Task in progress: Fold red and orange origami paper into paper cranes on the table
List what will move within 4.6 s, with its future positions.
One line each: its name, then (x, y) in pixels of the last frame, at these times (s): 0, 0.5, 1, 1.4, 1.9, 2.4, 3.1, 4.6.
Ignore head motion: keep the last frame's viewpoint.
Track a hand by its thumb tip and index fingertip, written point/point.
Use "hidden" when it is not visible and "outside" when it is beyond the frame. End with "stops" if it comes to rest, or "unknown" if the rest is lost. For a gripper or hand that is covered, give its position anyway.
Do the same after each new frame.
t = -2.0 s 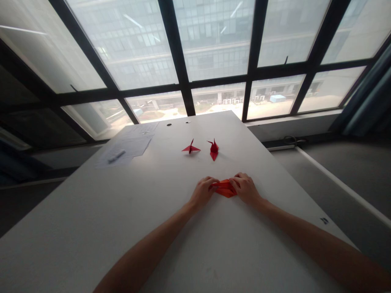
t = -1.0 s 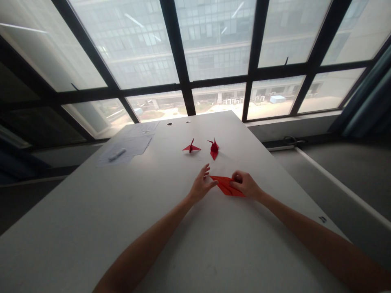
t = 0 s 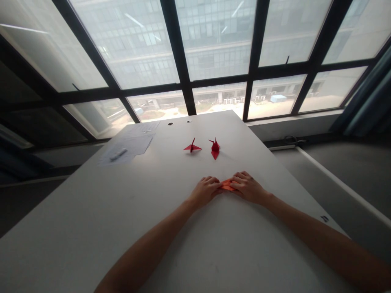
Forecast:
orange origami paper crane: (227, 185) (227, 183) (232, 185) (225, 185) (227, 184) (228, 186) (225, 186) (223, 175)
left hand: (223, 191)/(226, 186) (222, 189)/(224, 187) (229, 195)/(232, 180) (221, 200)/(214, 183) (220, 184)/(223, 181) (227, 192)/(229, 180) (215, 189)/(210, 178) (223, 180)/(219, 174)
right hand: (231, 189)/(229, 189) (231, 190)/(231, 192) (232, 184)/(230, 184) (232, 184)/(230, 186) (230, 183)/(225, 176) (232, 186)/(229, 188) (230, 191)/(227, 182) (225, 173)/(223, 166)

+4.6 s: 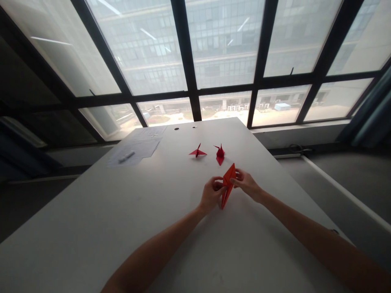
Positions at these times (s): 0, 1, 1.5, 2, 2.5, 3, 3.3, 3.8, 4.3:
orange origami paper crane: (229, 181) (230, 181) (230, 181) (233, 179) (229, 183) (228, 183) (220, 178) (224, 183) (223, 182)
left hand: (228, 187)/(224, 180) (226, 184)/(225, 187) (230, 189)/(229, 188) (222, 187)/(223, 186) (223, 183)/(222, 184) (227, 187)/(227, 183) (218, 180)/(219, 179) (222, 183)/(225, 183) (222, 183)/(223, 183)
right hand: (230, 179)/(229, 172) (231, 183)/(230, 186) (229, 183)/(229, 185) (231, 182)/(230, 183) (227, 190)/(224, 188) (225, 189)/(224, 189) (231, 186)/(229, 178) (228, 196)/(228, 196) (233, 193)/(230, 194)

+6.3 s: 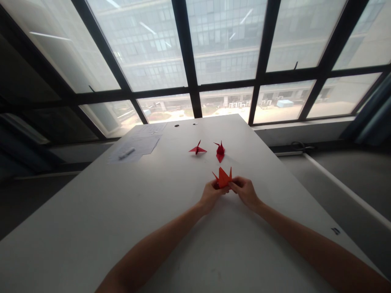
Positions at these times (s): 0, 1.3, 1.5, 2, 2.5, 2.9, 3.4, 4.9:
left hand: (230, 188)/(229, 184) (222, 180)/(221, 179) (222, 180)/(220, 177) (223, 181)/(222, 178) (226, 183)/(226, 183) (227, 185)/(228, 180) (225, 183)/(220, 174) (224, 182)/(222, 170)
right hand: (229, 183)/(229, 184) (229, 184)/(227, 185) (228, 185)/(227, 186) (228, 186)/(226, 187) (229, 185)/(226, 183) (230, 181)/(229, 185) (237, 174)/(234, 173) (230, 184)/(235, 166)

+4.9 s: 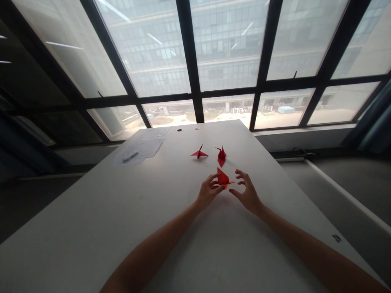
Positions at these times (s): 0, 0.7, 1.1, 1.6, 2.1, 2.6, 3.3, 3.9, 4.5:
orange origami paper crane: (224, 180) (228, 189) (230, 191) (228, 190) (228, 189) (228, 190) (230, 186) (234, 172) (240, 156)
left hand: (225, 186)/(223, 174) (229, 192)/(228, 182) (228, 190)/(227, 184) (227, 188)/(227, 185) (226, 186)/(228, 188) (226, 186)/(228, 187) (225, 185)/(225, 185) (223, 181)/(222, 173) (217, 181)/(219, 175)
right hand: (231, 188)/(236, 170) (229, 190)/(228, 188) (229, 188)/(229, 185) (230, 186)/(228, 186) (232, 184)/(229, 187) (230, 186)/(230, 188) (234, 181)/(233, 175) (239, 163)/(239, 164) (255, 149)/(253, 147)

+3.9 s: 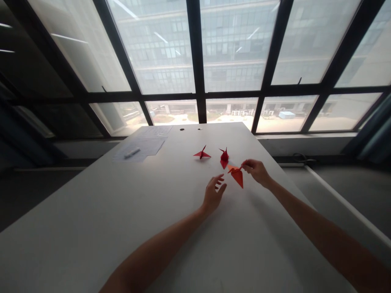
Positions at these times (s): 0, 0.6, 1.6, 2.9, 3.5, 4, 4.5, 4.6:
orange origami paper crane: (237, 175) (243, 159) stops
dark red origami paper crane: (224, 159) (224, 159) (224, 159) (228, 185) (227, 189) (225, 188) stops
left hand: (226, 183)/(225, 175) (219, 183)/(222, 176) (226, 195)/(226, 183) (226, 188)/(223, 183) (225, 187)/(226, 183) (222, 184)/(219, 181) (225, 186)/(225, 187) (221, 182)/(224, 189)
right hand: (242, 166)/(242, 166) (259, 152)/(256, 150) (231, 181)/(230, 174) (229, 179)/(229, 179) (227, 181)/(225, 180) (227, 180)/(223, 182) stops

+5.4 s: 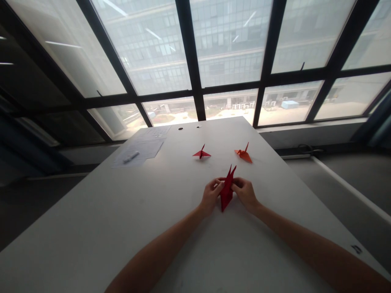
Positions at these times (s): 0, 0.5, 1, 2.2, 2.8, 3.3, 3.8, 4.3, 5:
dark red origami paper crane: (227, 190) (226, 189) (228, 188) (231, 185) (228, 186) (233, 187) (229, 185) (233, 188) (236, 182)
left hand: (224, 183)/(225, 187) (224, 183)/(223, 179) (219, 179)/(218, 177) (226, 176)/(225, 178) (222, 169)/(222, 172) (227, 180)/(226, 179) (228, 193)/(229, 189) (229, 196)/(230, 192) (223, 179)/(223, 180)
right hand: (229, 184)/(228, 182) (231, 183)/(229, 179) (233, 182)/(231, 182) (240, 183)/(242, 187) (237, 195)/(232, 197) (237, 186)/(230, 185) (239, 190)/(232, 186) (235, 184)/(235, 180) (241, 174)/(239, 169)

